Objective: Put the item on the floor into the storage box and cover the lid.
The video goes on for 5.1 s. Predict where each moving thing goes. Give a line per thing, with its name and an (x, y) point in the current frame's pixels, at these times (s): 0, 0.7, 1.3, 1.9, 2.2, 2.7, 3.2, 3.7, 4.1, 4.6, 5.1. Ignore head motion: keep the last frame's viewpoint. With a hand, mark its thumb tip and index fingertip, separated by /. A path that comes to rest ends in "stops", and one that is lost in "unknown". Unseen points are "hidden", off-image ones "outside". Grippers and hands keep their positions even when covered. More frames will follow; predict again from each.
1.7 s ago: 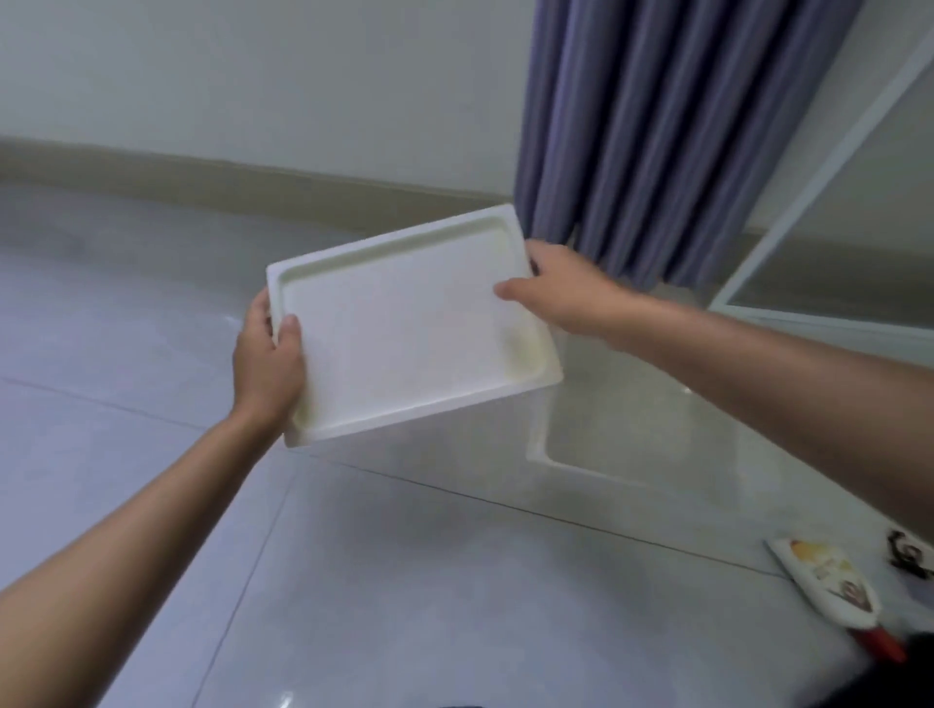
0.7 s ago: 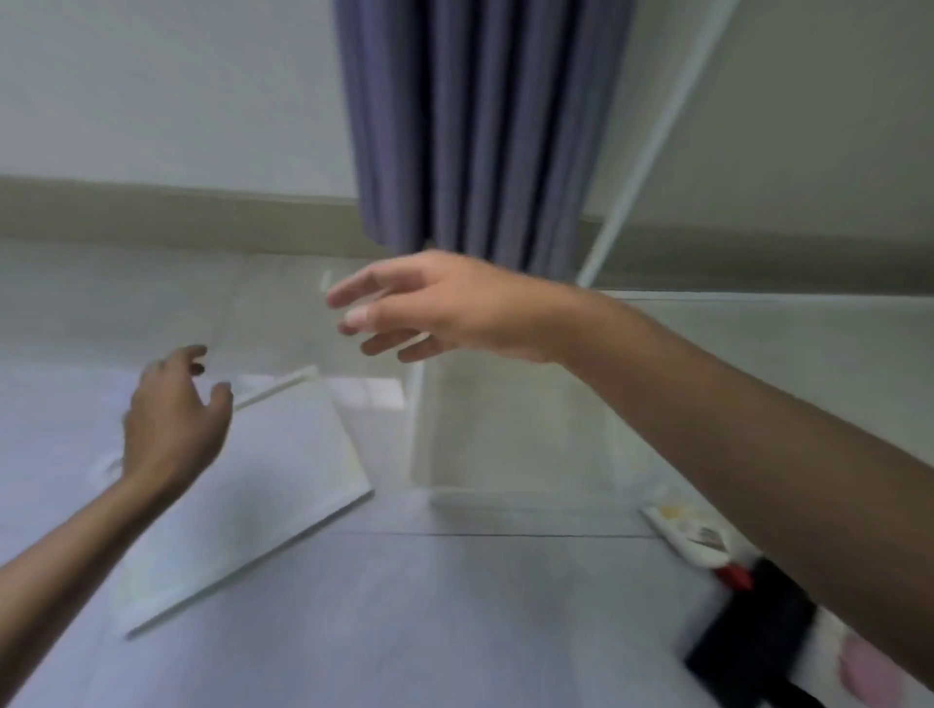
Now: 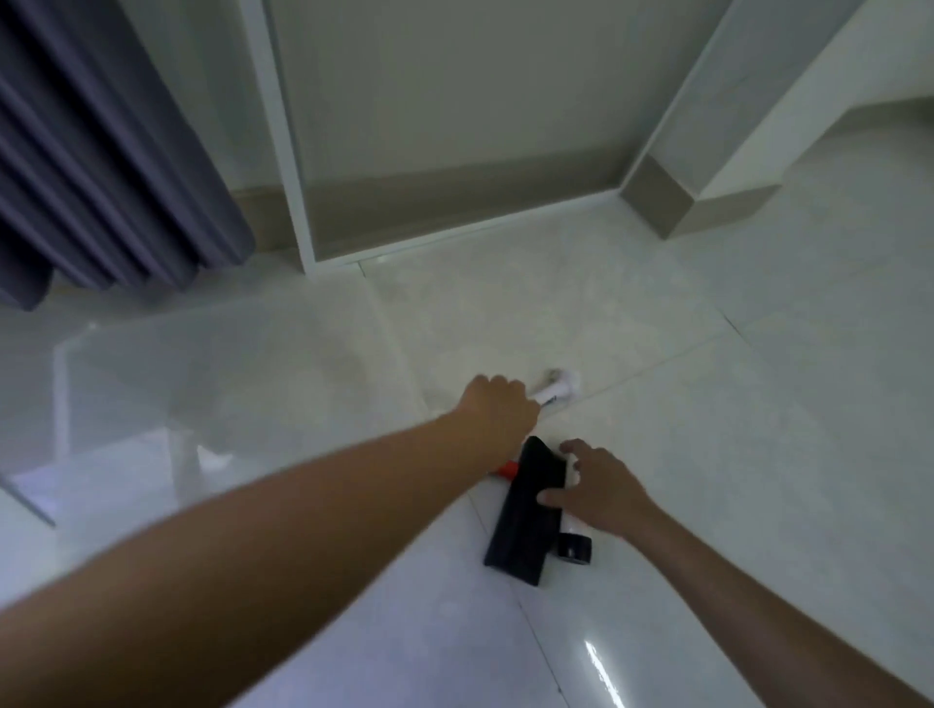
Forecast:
white bottle with red cap: (505, 470) (511, 439) (263, 341) (292, 424) (294, 423) (298, 419) (296, 417) (291, 428) stops
black pouch: (525, 511) (546, 473) (347, 330) (333, 398) (336, 399) (339, 400) stops
white handheld device with black strap: (552, 390) (552, 390) (552, 390) (552, 390) (552, 390) (552, 390) (552, 390) (552, 390) (552, 390) (549, 358) (211, 239)
beige tube with black cap: (575, 523) (575, 523) (575, 523) (575, 523) (575, 523) (575, 523) (575, 523) (575, 523) (598, 479) (591, 456) (323, 291)
left hand: (502, 419)/(523, 398) (514, 471)/(500, 418) (295, 311)/(247, 292) (319, 403)/(265, 392) (319, 407)/(263, 386) (308, 466)/(277, 371) (308, 463)/(274, 376) (547, 350)/(548, 304) (545, 430)/(556, 387) (571, 397)/(548, 385) (268, 275)/(245, 232)
right hand: (535, 499)/(558, 452) (521, 474)/(570, 424) (318, 350)/(355, 258) (325, 423)/(331, 362) (316, 442)/(322, 353) (339, 456)/(313, 360) (306, 448)/(307, 368) (573, 419)/(586, 393) (577, 503)/(592, 485) (575, 478)/(582, 446) (323, 304)/(329, 257)

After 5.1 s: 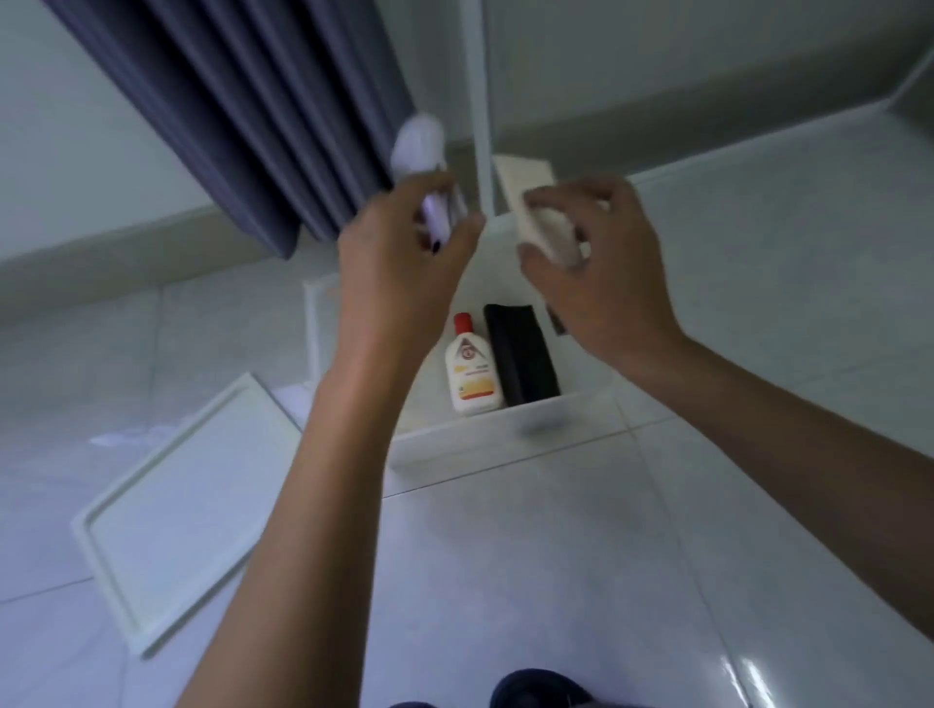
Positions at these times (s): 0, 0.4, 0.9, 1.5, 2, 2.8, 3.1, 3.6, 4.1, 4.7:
white handheld device with black strap: (428, 182) (379, 337) (378, 350) (379, 374) (380, 395) stops
beige tube with black cap: (537, 226) (443, 379) (421, 382) (422, 393) stops
round pink container: hidden hidden hidden hidden hidden (724, 326) (510, 271) (405, 349) (410, 353) (316, 368)
left hand: (481, 213)/(460, 172) (406, 367)/(396, 368) (394, 390)/(395, 384) (418, 342)/(412, 329) (680, 376)/(668, 328) (594, 317)/(587, 274) (386, 297)/(361, 257) (338, 323)/(309, 281) (337, 328)/(309, 283) (85, 356)/(19, 307)
right hand: (523, 246)/(531, 197) (415, 370)/(426, 353) (418, 366)/(422, 352) (448, 304)/(439, 280) (822, 458)/(869, 432) (688, 328)/(741, 288) (495, 295)/(521, 223) (423, 358)/(433, 348) (421, 369)/(427, 341) (189, 301)/(201, 287)

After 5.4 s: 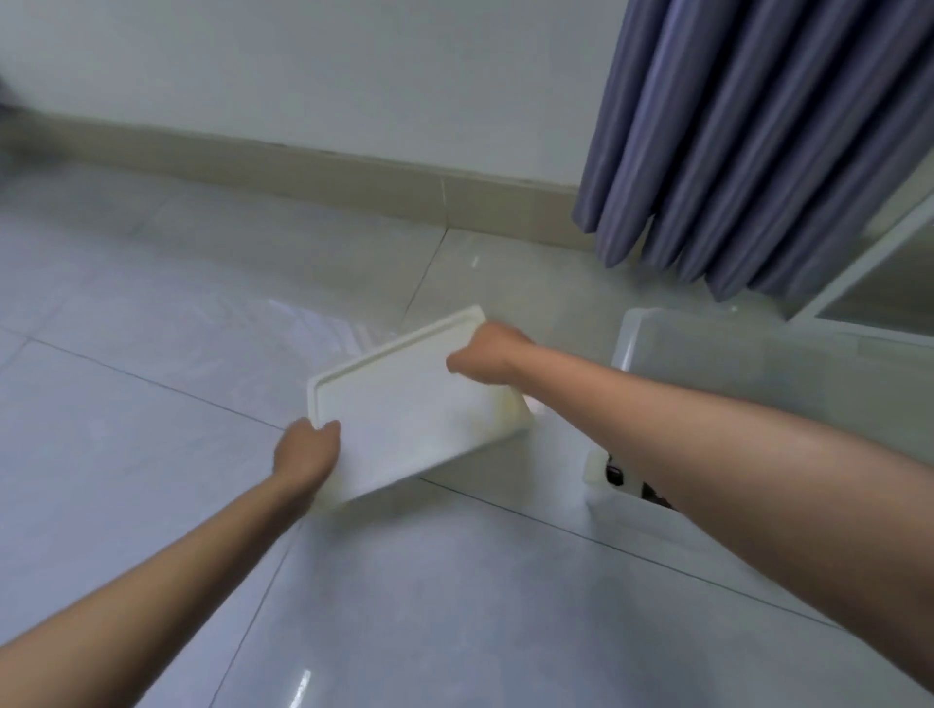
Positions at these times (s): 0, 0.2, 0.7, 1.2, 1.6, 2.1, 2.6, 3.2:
white plastic lid: (413, 406) (421, 320) (770, 378) (794, 440) (807, 449) (826, 419) (834, 333) (834, 315)
clear plastic storage box: (744, 409) (744, 409) (744, 409) (744, 409) (744, 409) (772, 533) (779, 432) (786, 414)
left hand: (330, 422)/(317, 433) (314, 351)/(322, 355) (618, 341)/(624, 308) (637, 401)/(643, 358) (711, 473)/(692, 379) (727, 501)/(714, 376) (750, 409)/(744, 299) (747, 387)/(743, 283)
right hand: (452, 359)/(475, 358) (503, 271)/(534, 292) outside outside (920, 535)/outside outside outside outside

